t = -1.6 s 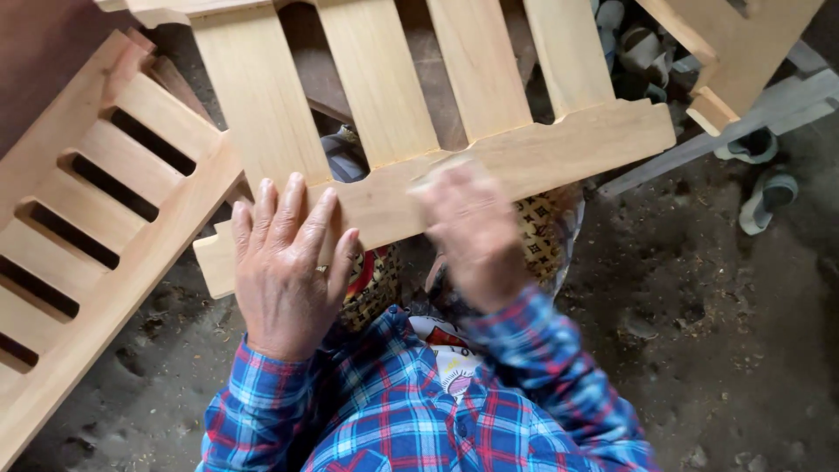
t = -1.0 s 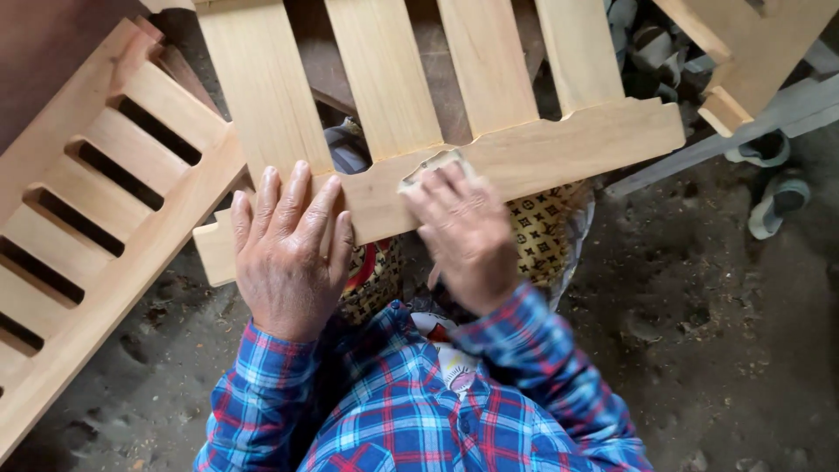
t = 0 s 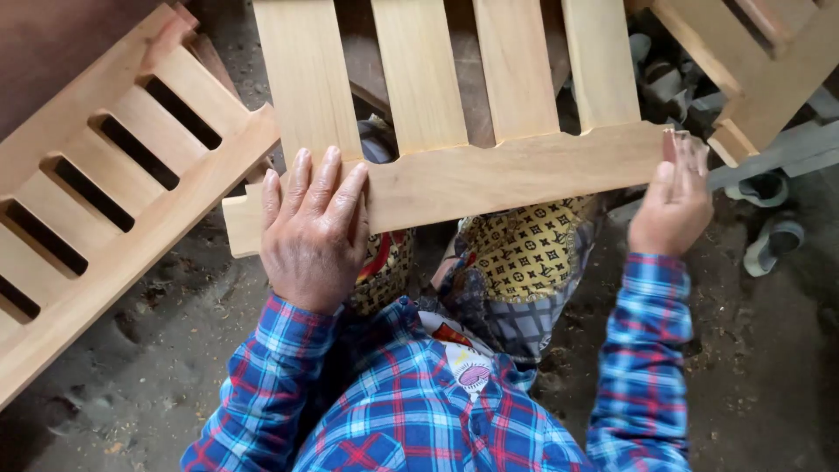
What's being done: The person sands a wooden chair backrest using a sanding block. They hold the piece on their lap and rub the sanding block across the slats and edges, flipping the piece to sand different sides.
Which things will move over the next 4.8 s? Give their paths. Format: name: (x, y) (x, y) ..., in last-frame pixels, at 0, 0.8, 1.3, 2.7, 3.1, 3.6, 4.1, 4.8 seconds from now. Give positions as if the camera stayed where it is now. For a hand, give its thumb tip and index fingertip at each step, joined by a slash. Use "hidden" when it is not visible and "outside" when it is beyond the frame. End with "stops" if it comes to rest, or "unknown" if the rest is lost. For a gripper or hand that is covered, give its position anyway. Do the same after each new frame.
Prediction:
slatted wooden chair backrest: (452, 81) (452, 88) (466, 90) (457, 100) (461, 106) (443, 98) (446, 96) (459, 104)
reddish sandpaper sanding block: (674, 147) (597, 146) (681, 140) (682, 144) (421, 194) (668, 143) (357, 219) (412, 207)
left hand: (361, 194)/(361, 169) (363, 189)/(360, 165) (364, 193)/(365, 167) (355, 210)/(359, 168) (352, 206)/(358, 168) (328, 212)/(311, 168) (302, 203)/(294, 175) (339, 212)/(348, 183)
right hand: (671, 164)/(682, 141) (579, 174)/(584, 140) (683, 156)/(692, 127) (678, 162)/(688, 136) (423, 226)/(404, 209) (663, 153)/(679, 126) (330, 291)/(327, 240) (400, 245)/(393, 226)

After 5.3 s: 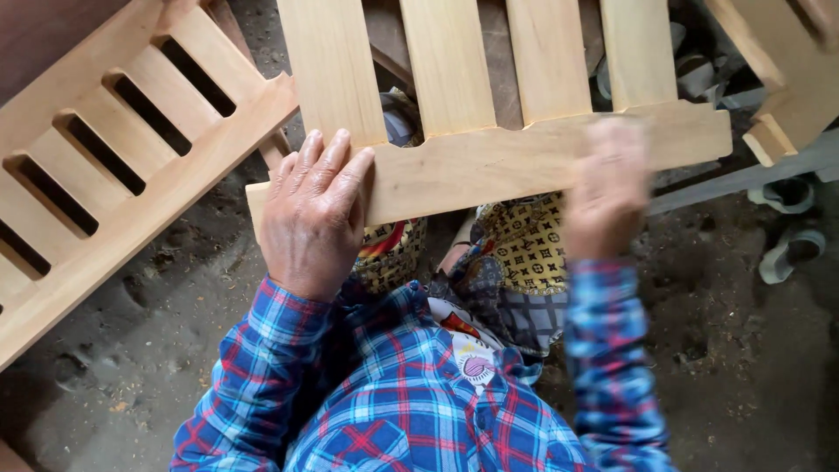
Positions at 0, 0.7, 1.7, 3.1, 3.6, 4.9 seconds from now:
slatted wooden chair backrest: (482, 76) (479, 82) (489, 76) (490, 78) (487, 77) (526, 74)
reddish sandpaper sanding block: (613, 134) (626, 125) (438, 184) (432, 175) (697, 131) (551, 208)
left hand: (357, 177)/(367, 152) (352, 174)/(365, 152) (351, 171)/(363, 151) (347, 171)/(363, 149) (344, 167)/(360, 147) (527, 197)/(519, 85)
right hand: (588, 160)/(601, 122) (600, 146)/(613, 112) (417, 218)/(408, 206) (405, 224)/(396, 194) (675, 144)/(690, 111) (533, 208)/(533, 189)

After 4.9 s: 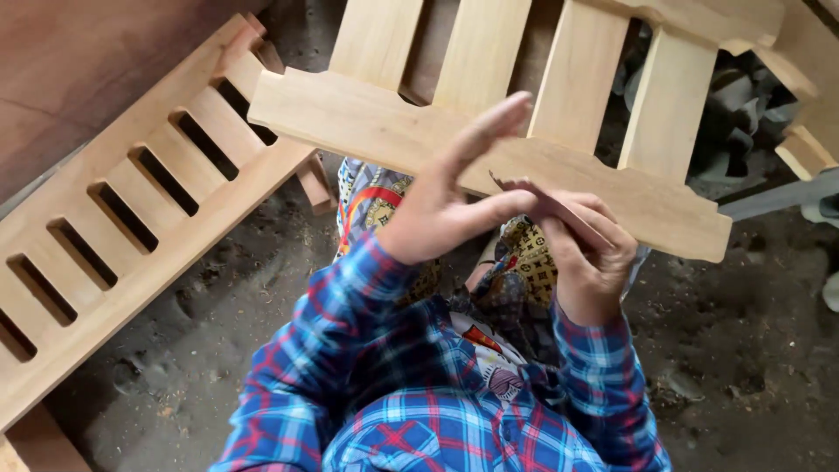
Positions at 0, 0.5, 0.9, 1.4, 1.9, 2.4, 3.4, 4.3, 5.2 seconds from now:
slatted wooden chair backrest: (531, 92) (531, 92) (526, 85) (529, 84) (548, 70) (551, 66) (561, 76) (564, 77) (574, 80)
reddish sandpaper sanding block: (557, 212) (556, 228) (428, 155) (374, 117) (341, 62) (484, 138) (419, 87) (542, 185) (417, 76)
left hand: (531, 201)/(521, 99) (542, 244)/(567, 186) (449, 155)/(476, 120) (406, 149)/(396, 118) (357, 100)/(359, 70) (482, 170)/(509, 155) (445, 131)/(446, 90) (533, 235)/(559, 202) (398, 104)/(438, 77)
right hand: (543, 214)/(541, 196) (568, 231)/(571, 219) (553, 220)/(607, 155) (559, 236)/(601, 170) (536, 239)/(587, 172) (534, 229)/(588, 169) (533, 235)/(592, 174) (541, 215)/(588, 173) (579, 259)/(639, 200)

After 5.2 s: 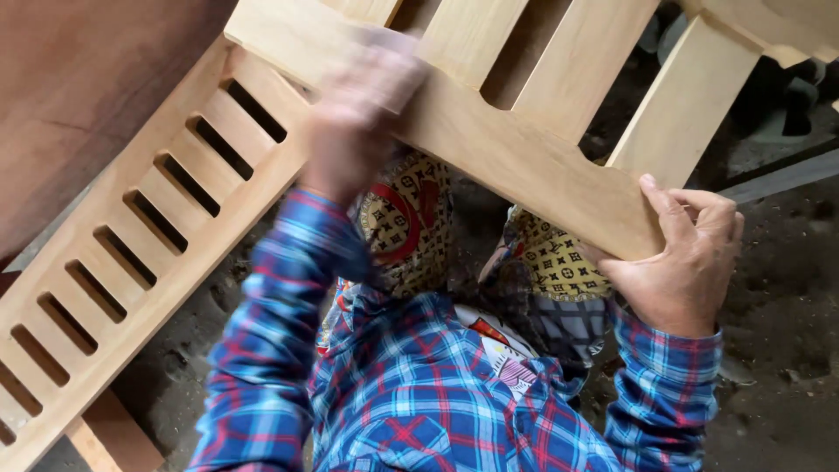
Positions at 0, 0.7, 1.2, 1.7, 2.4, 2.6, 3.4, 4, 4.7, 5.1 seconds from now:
reddish sandpaper sanding block: (391, 66) (352, 54) (570, 207) (361, 32) (378, 26) (606, 229) (614, 232) (436, 60) (509, 130) (549, 168)
left hand: (375, 97)/(411, 65) (347, 87)/(368, 74) (560, 260)/(587, 223) (346, 79)/(374, 18) (369, 82)/(383, 16) (588, 271)/(617, 243) (602, 284)/(634, 250) (439, 91)/(469, 60) (321, 38)/(333, 38) (525, 191)/(576, 182)
right hand: (585, 247)/(647, 180) (569, 250)/(633, 182) (593, 228)/(632, 181) (554, 244)/(631, 187) (586, 253)/(658, 192) (625, 234)/(699, 188) (642, 225)/(688, 189) (569, 251)/(658, 190) (566, 252)/(637, 200) (557, 249)/(639, 197)

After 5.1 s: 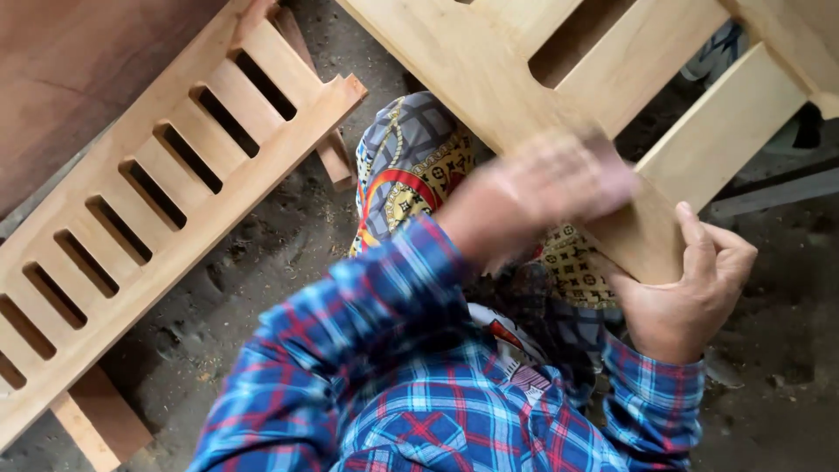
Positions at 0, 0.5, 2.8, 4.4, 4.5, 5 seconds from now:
reddish sandpaper sanding block: (593, 170) (606, 191) (627, 180) (667, 269) (664, 271) (643, 257)
left hand: (562, 192)/(622, 187) (581, 228)/(625, 204) unknown
right hand: (588, 253)/(685, 207) (611, 245)/(743, 208) (554, 205)/(568, 168) (626, 274)/(635, 245) (627, 266)/(640, 241) (613, 270)/(624, 225)

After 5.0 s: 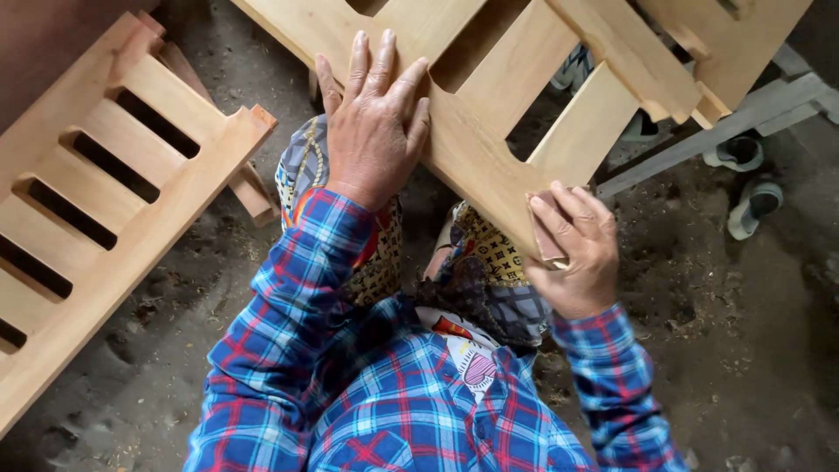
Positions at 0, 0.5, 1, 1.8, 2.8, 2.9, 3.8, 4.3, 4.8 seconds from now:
slatted wooden chair backrest: (492, 59) (513, 42) (544, 42) (504, 32) (470, 12) (468, 6) outside outside outside
reddish sandpaper sanding block: (553, 229) (424, 261) (708, 204) (639, 213) (558, 44) (560, 62) outside (511, 183) (553, 205)
left hand: (426, 101)/(425, 64) (431, 135)/(411, 67) (504, 258)/(522, 169) (374, 253)/(419, 230) (391, 96)/(388, 32) (382, 92)/(386, 31) (375, 94)/(390, 21) (398, 118)/(426, 39) (533, 187)/(545, 163)
right hand: (532, 246)/(534, 204) (414, 273)/(395, 246) (716, 199)/(733, 170) (637, 215)/(636, 192) (543, 58)/(545, 24) (541, 77)/(545, 39) outside (515, 206)/(496, 176) (591, 194)/(556, 173)

